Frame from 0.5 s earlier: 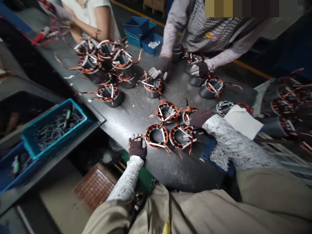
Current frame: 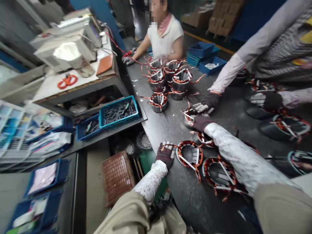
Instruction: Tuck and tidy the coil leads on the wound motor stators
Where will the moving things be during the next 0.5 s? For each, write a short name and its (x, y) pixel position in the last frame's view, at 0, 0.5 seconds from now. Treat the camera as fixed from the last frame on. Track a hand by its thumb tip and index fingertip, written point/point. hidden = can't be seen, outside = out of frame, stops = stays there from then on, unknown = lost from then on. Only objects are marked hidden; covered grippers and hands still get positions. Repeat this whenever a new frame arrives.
wound motor stator with orange leads: (192, 118) (190, 127)
right hand: (186, 123)/(189, 120) (229, 156)/(221, 149)

